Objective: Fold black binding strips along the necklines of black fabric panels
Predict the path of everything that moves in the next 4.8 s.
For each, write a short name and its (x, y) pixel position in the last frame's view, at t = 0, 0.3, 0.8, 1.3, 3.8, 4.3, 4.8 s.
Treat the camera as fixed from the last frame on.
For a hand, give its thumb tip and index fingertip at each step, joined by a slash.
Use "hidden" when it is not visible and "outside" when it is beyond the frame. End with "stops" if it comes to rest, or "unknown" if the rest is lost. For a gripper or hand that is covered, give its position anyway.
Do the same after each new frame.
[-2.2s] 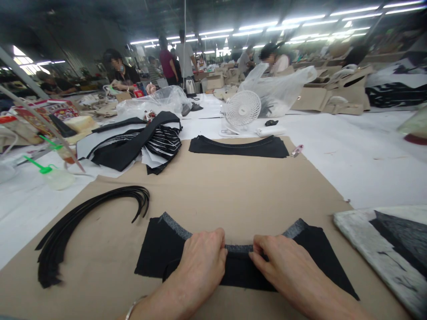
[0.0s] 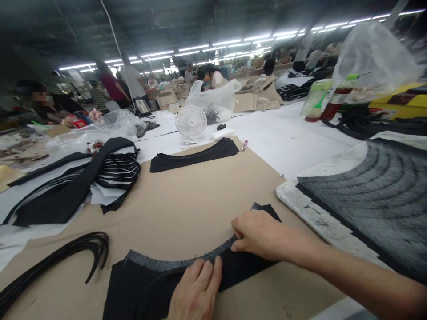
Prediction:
black binding strip: (192, 269) (199, 265) (198, 264) (196, 267) (197, 270) (214, 257) (194, 269)
left hand: (204, 277)/(220, 258) (209, 273)/(224, 255) (215, 273)/(225, 255) (220, 267)/(233, 250) unknown
right hand: (236, 245)/(241, 241) (251, 231)/(254, 233) (250, 229)/(252, 229) (250, 229)/(252, 230) (262, 213)/(260, 209) (257, 214)/(257, 215) (221, 272)/(198, 273)

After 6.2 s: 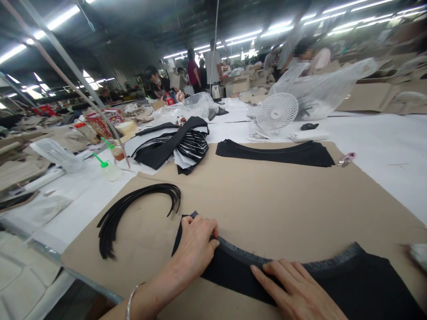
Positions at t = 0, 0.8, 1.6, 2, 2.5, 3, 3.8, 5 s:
black fabric panel with curved neckline: (280, 286) (280, 286) (280, 286) (280, 286) (280, 286) (280, 286) (280, 286) (257, 267)
black binding strip: (274, 268) (264, 264) (265, 263) (263, 263) (262, 262) (264, 263) (261, 263) (252, 257)
left hand: (214, 241)/(217, 240) (196, 228)/(200, 223) (196, 227)/(198, 221) (194, 224)/(196, 222) (192, 220)/(194, 223) (187, 212)/(189, 216) (190, 221)/(201, 211) (189, 215)/(195, 219)
right hand: (283, 288)/(253, 271) (245, 272)/(219, 250) (232, 267)/(218, 250) (222, 257)/(210, 242) (221, 257)/(211, 240) (218, 258)/(210, 240) (218, 252)/(207, 246) (204, 227)/(199, 224)

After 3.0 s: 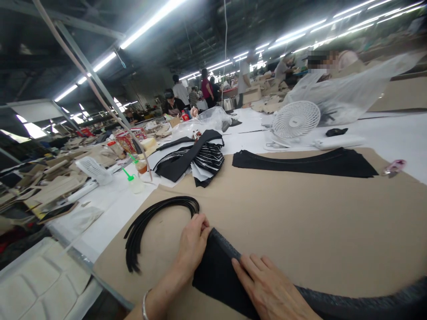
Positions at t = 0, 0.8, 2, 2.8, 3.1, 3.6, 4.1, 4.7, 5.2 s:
black fabric panel with curved neckline: (310, 304) (310, 304) (285, 302) (275, 293) (274, 293) (272, 294) (274, 294) (289, 312) (289, 313)
black binding strip: (302, 295) (298, 296) (285, 287) (280, 283) (280, 283) (278, 284) (279, 282) hidden hidden
left hand: (208, 227)/(210, 232) (212, 238)/(222, 227) (210, 231)/(216, 235) (208, 228)/(214, 232) (209, 232)/(213, 232) (202, 231)/(212, 229) (200, 231)/(209, 230) (213, 242)/(230, 240) (219, 244)/(234, 252)
right hand: (244, 283)/(234, 261) (244, 276)/(232, 267) (226, 246)/(220, 241) (227, 245)/(216, 241) (231, 250)/(217, 241) (228, 251)/(214, 233) (226, 251)/(214, 237) (233, 253)/(230, 243) (239, 257)/(236, 255)

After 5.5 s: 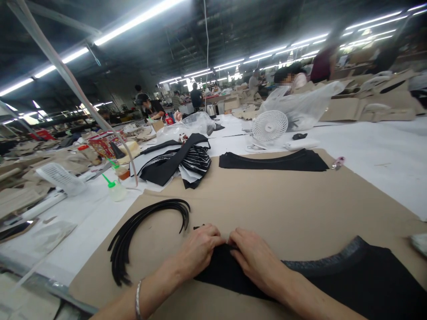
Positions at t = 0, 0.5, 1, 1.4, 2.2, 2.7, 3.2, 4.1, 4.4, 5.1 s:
black fabric panel with curved neckline: (280, 280) (285, 281) (289, 283) (293, 285) (292, 284) (293, 288) (293, 293) (295, 290) (296, 289) (301, 290)
left hand: (215, 243)/(228, 248) (215, 252)/(234, 248) (219, 259)/(236, 252) (223, 259)/(238, 253) (236, 277)/(247, 258) (252, 274)/(259, 255) (254, 274)/(267, 270) (268, 273)/(282, 271) (271, 267)/(285, 276) (266, 291)/(287, 269)
right hand: (236, 251)/(230, 249) (242, 254)/(235, 258) (253, 261)/(249, 265) (260, 265)/(256, 265) (263, 267)/(260, 273) (268, 272)/(262, 262) (284, 279)/(277, 268) (300, 275)/(289, 273) (300, 271)/(290, 276) (310, 275)/(311, 285)

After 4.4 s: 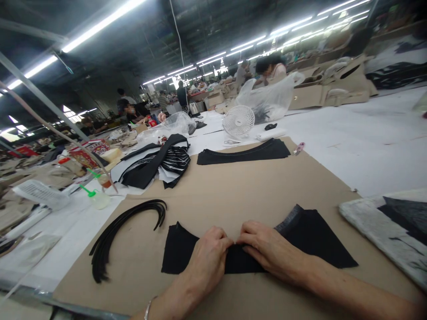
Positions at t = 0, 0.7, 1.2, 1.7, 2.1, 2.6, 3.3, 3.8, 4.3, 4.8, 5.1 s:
black fabric panel with curved neckline: (242, 260) (245, 260) (249, 261) (255, 262) (260, 261) (259, 263) (261, 277) (265, 288) (258, 279) stops
left hand: (225, 246)/(236, 252) (220, 266)/(238, 246) (227, 263)/(247, 245) (237, 261)/(256, 249) (247, 258)/(268, 249) (260, 259)/(277, 246) (251, 257)/(269, 261) (275, 280)/(295, 289) (270, 288)/(291, 266) (267, 293)/(293, 273) (267, 283)/(288, 275)
right hand: (245, 245)/(238, 251) (252, 247)/(253, 255) (263, 247)/(266, 254) (277, 245)/(278, 249) (283, 246)/(282, 247) (288, 249)/(283, 240) (304, 277)/(298, 271) (306, 283)/(302, 289) (313, 285)/(311, 293) (316, 288)/(316, 295) (316, 287)/(317, 297)

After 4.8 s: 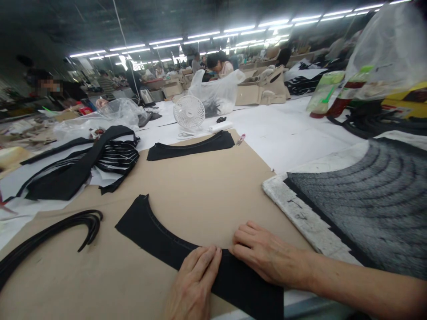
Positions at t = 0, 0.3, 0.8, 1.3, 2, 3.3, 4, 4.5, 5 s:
left hand: (204, 274)/(223, 249) (204, 265)/(221, 251) (208, 255)/(220, 247) (224, 259)/(238, 255) (224, 271)/(240, 252) (237, 265)/(247, 247) (230, 263)/(254, 247) (238, 263)/(259, 246) (241, 263)/(263, 245)
right hand: (241, 254)/(241, 260) (241, 253)/(242, 261) (240, 254)/(236, 256) (245, 253)/(247, 253) (249, 256)/(249, 258) (262, 250)/(264, 254) (272, 248)/(269, 252) (278, 249)/(270, 252) (291, 250)/(268, 246)

